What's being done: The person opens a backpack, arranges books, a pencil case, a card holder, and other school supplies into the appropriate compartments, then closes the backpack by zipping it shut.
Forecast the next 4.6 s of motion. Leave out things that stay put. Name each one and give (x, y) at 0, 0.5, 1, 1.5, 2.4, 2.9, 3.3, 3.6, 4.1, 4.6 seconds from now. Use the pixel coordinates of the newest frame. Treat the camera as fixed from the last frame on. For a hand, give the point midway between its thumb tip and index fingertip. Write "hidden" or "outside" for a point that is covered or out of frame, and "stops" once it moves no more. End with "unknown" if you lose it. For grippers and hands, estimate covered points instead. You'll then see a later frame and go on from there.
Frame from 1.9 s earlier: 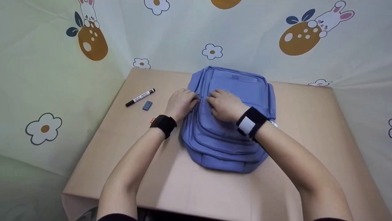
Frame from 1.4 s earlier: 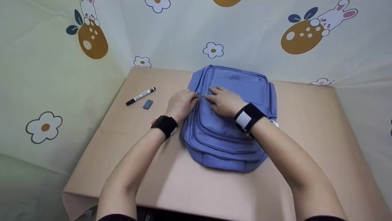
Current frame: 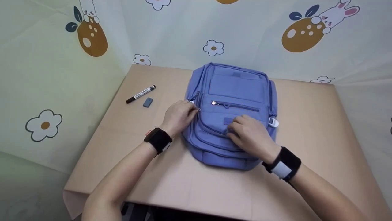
left hand: (195, 112) (194, 112) (195, 122) (197, 128) (197, 128) (205, 135) (220, 140) (218, 142) (206, 128) (205, 130)
right hand: (225, 133) (231, 138) (231, 138) (231, 138) (259, 139) (257, 138) (257, 138) (257, 138) (257, 138) (225, 149)

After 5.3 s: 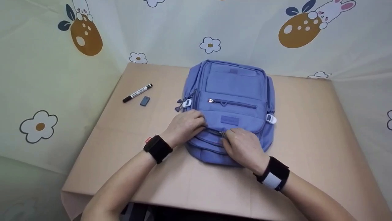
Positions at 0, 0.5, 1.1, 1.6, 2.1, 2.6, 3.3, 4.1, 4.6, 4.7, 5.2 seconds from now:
left hand: (203, 128) (203, 128) (206, 129) (227, 135) (226, 134) (227, 134) (237, 134) (241, 133) (241, 133) (240, 133) (229, 134)
right hand: (223, 142) (247, 143) (245, 140) (244, 139) (256, 141) (266, 135) (265, 135) (268, 118) (268, 109) (268, 109) (269, 114)

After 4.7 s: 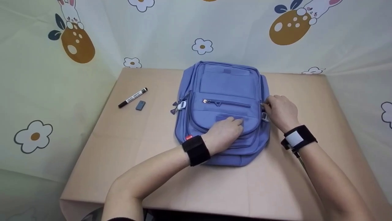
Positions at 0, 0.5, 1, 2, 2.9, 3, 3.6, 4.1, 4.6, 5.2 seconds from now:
small blue-gray eraser: (140, 106) (140, 106) (140, 106) (140, 106) (140, 106) (140, 106) (140, 106) (141, 103) (165, 105) (211, 109)
left hand: (236, 132) (224, 134) (222, 132) (230, 98) (198, 91) (184, 91) (139, 109) (139, 109) (162, 108) (206, 112)
right hand: (263, 107) (264, 112) (251, 125) (254, 100) (254, 97) (254, 97) (253, 97) (254, 97) (255, 95) (255, 93)

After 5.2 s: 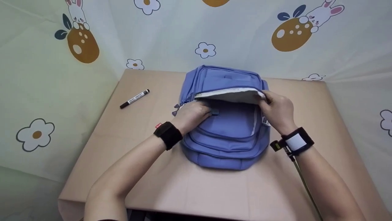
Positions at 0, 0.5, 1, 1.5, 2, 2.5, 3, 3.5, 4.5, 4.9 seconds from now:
black and white marker: (135, 99) (135, 99) (135, 99) (135, 99) (136, 97) (136, 96) (143, 91) (189, 108) (224, 103) (225, 106)
left hand: (208, 115) (208, 117) (185, 108) (143, 103) (124, 108) (127, 109) (134, 102) (172, 108) (209, 108) (210, 110)

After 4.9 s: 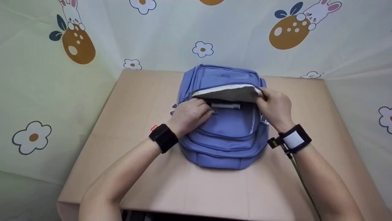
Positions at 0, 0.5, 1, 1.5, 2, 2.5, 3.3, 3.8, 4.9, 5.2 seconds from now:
left hand: (207, 110) (204, 110) (201, 121) (199, 129) (213, 132) (223, 138) stops
right hand: (253, 96) (252, 106) (246, 126) (244, 133) (243, 138) (244, 138) (258, 106) (261, 108) (261, 128) (260, 127)

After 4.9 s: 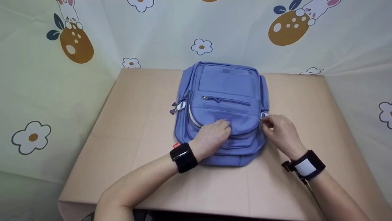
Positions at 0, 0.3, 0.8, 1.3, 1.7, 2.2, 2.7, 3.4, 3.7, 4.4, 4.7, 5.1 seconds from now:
left hand: (222, 133) (222, 133) (222, 132) (222, 133) (222, 133) (218, 133) (201, 127) (201, 129) (202, 129) (190, 118) stops
right hand: (260, 125) (260, 124) (261, 126) (260, 132) (252, 140) (250, 139) (251, 140) (235, 142) (223, 140) stops

